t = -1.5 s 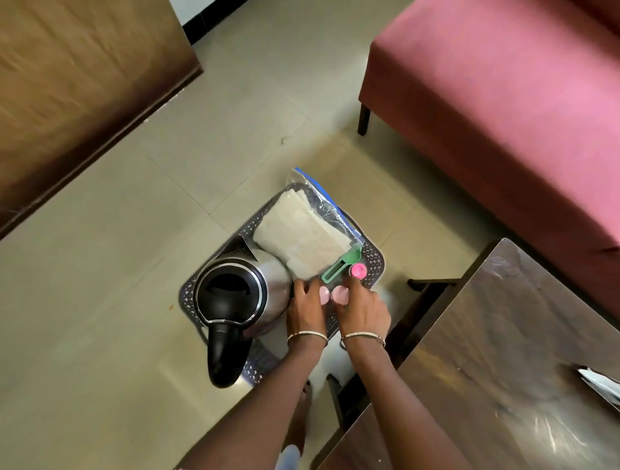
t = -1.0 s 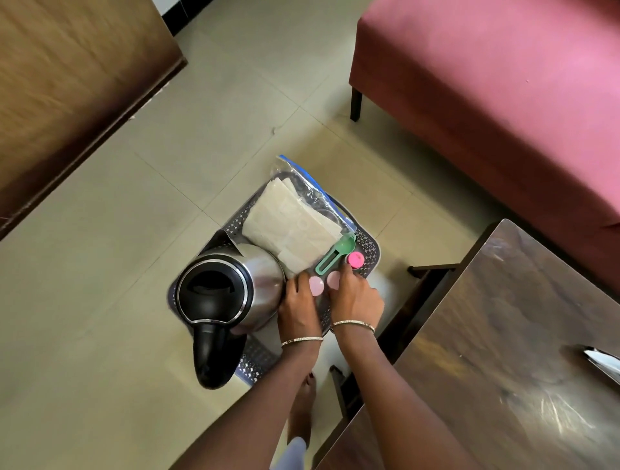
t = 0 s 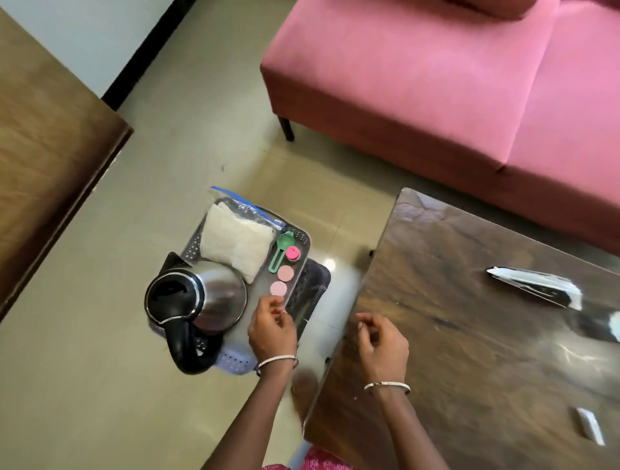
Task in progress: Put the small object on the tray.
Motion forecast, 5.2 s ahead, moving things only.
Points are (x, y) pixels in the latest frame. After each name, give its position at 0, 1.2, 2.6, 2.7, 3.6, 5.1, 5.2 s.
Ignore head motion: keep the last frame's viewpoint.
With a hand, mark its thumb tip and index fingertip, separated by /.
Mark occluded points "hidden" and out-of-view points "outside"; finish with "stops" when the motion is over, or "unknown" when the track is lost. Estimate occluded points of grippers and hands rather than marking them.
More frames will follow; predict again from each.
pink bag clip: hidden outside (619, 458) (590, 448) (258, 331) (262, 313) (261, 313)
lime green bag clip: hidden outside outside outside (301, 335) (264, 322) (266, 320)
left hand: (281, 315)/(283, 302) outside (609, 454)/(599, 449) (582, 443)/(575, 440) (257, 342)/(258, 334) (251, 338)/(256, 319) (249, 340)/(256, 320)
right hand: (363, 328)/(357, 319) outside outside outside (293, 343)/(305, 331) (274, 307)/(276, 305) (276, 308)/(277, 306)

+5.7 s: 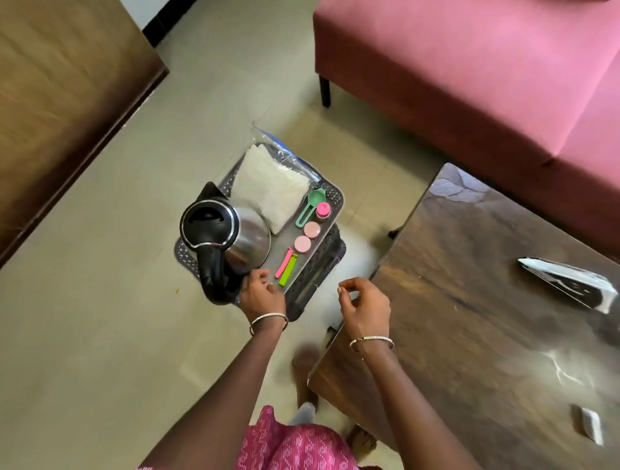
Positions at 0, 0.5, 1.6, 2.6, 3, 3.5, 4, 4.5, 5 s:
small white box: (592, 425) (592, 425) (600, 427) (547, 452) (454, 440) (283, 392) (252, 323) (263, 280) (264, 282)
small tape roll: outside outside outside outside outside (410, 406) (310, 303) (279, 245) (279, 245)
left hand: (268, 290)/(269, 275) (399, 343)/(406, 333) outside/(603, 442) (560, 468)/(563, 441) (463, 458)/(470, 438) (301, 432)/(288, 385) (271, 334)/(248, 315) (272, 281)/(253, 273) (263, 284)/(259, 273)
right hand: (342, 289)/(340, 289) (441, 353)/(439, 350) outside outside outside (396, 417)/(413, 393) (296, 305)/(312, 295) (273, 247)/(283, 236) (278, 252)/(286, 236)

